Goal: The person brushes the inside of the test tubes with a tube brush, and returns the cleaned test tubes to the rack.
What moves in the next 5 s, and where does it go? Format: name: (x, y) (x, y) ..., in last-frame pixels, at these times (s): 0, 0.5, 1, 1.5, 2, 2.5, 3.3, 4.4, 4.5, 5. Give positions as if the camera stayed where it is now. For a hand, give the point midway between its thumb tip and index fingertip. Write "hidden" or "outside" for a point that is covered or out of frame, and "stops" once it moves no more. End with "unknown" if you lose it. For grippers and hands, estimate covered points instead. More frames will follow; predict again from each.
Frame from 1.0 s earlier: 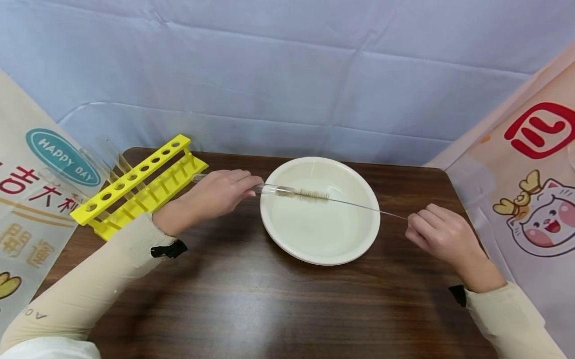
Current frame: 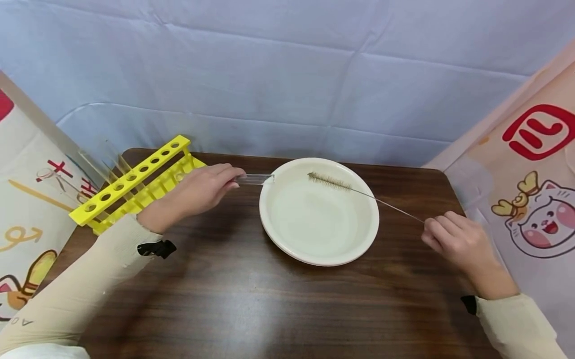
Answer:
wire tube brush: (367, 195) (363, 209) (361, 211) stops
clear glass test tube: (226, 179) (219, 173) (177, 168) (117, 167) (64, 156) (62, 160) (76, 172) (87, 179) (86, 181) (95, 189)
left hand: (248, 180) (236, 174) (187, 158) (128, 145) (77, 142) (63, 147) (68, 151) (74, 154) (72, 154) (79, 160)
right hand: (434, 226) (428, 230) (422, 233) stops

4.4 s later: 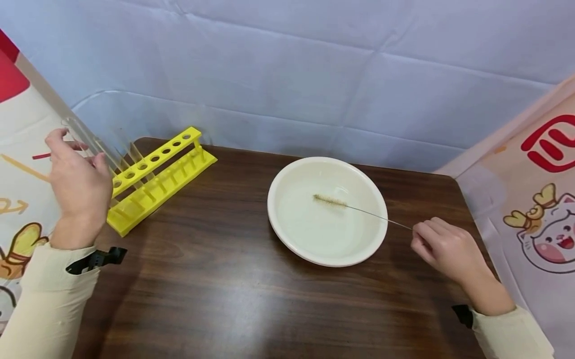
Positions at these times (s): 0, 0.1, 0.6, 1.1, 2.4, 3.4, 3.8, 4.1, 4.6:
clear glass test tube: (99, 166) (99, 167) (106, 175) (109, 180) hidden (110, 178) stops
clear glass test tube: (123, 169) (123, 169) (123, 169) (123, 169) (123, 169) (117, 163) (104, 152) (86, 138) (66, 117)
left hand: (87, 139) (86, 140) (93, 146) (101, 154) (93, 142) (113, 154) (97, 134) (72, 104) (34, 61)

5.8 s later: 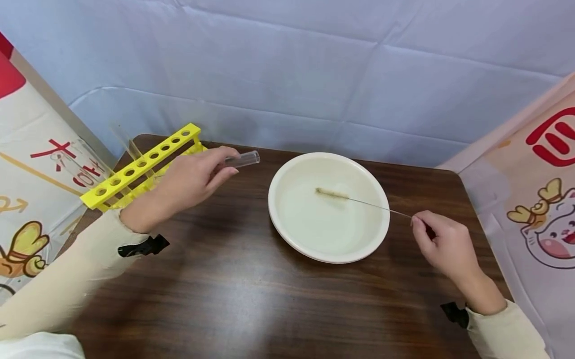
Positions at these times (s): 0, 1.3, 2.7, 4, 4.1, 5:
wire tube brush: (366, 203) (374, 195) (325, 193) (310, 192) (312, 191) (336, 201)
clear glass test tube: (217, 167) (246, 177) (282, 183) (287, 183) (284, 181) (271, 183)
left hand: (243, 165) (278, 180) (313, 192) (313, 191) (310, 190) (297, 192)
right hand: (421, 222) (458, 217) (397, 211) (379, 218) (381, 217) (411, 214)

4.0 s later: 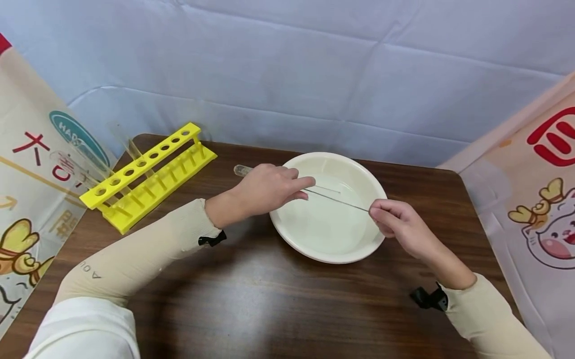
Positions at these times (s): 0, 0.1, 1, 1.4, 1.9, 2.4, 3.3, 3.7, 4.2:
wire tube brush: (310, 191) (312, 191) (337, 201) (344, 201) (344, 200) (357, 197) (366, 198) (367, 198) (362, 194)
clear glass test tube: (287, 182) (284, 181) (271, 183) (269, 182) (266, 178) (261, 177) stops
left hand: (314, 191) (311, 190) (298, 192) (296, 189) (292, 187) (289, 183) stops
right hand: (380, 218) (381, 217) (412, 214) (419, 216) (413, 219) (427, 212) (441, 211) (441, 215) (432, 220)

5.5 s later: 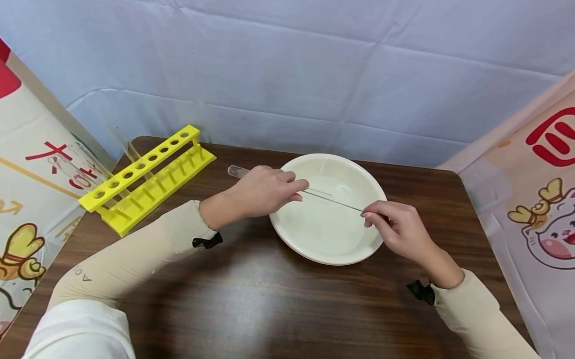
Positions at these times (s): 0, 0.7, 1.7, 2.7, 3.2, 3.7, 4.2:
wire tube brush: (304, 191) (303, 191) (308, 196) (329, 205) (344, 209) (350, 211) (356, 214)
clear glass test tube: (280, 184) (288, 187) (292, 191) (277, 189) (273, 190) (268, 189) (264, 186)
left hand: (307, 194) (314, 196) (317, 201) (302, 200) (298, 200) (294, 197) (290, 195)
right hand: (370, 218) (369, 216) (383, 224) (405, 220) (423, 223) (428, 229) (434, 240)

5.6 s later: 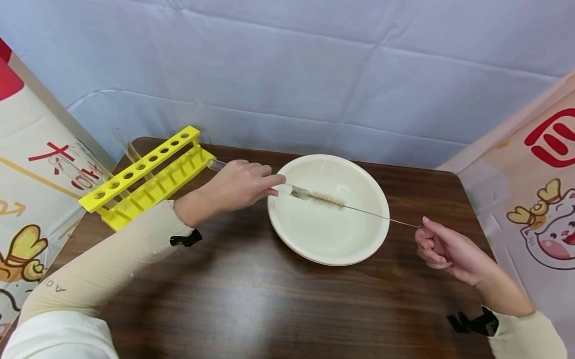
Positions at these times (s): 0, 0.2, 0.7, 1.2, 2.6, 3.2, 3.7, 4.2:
wire tube brush: (358, 209) (355, 212) (361, 211) (342, 202) (294, 191) (296, 189) (321, 199) (330, 200)
clear glass test tube: (258, 179) (259, 181) (259, 179) (261, 179) (279, 185) (280, 184) (273, 184) (265, 181)
left hand: (287, 188) (288, 190) (288, 187) (289, 187) (306, 194) (307, 194) (301, 193) (293, 192)
right hand: (430, 233) (429, 235) (434, 233) (412, 226) (364, 218) (374, 219) (392, 223) (407, 226)

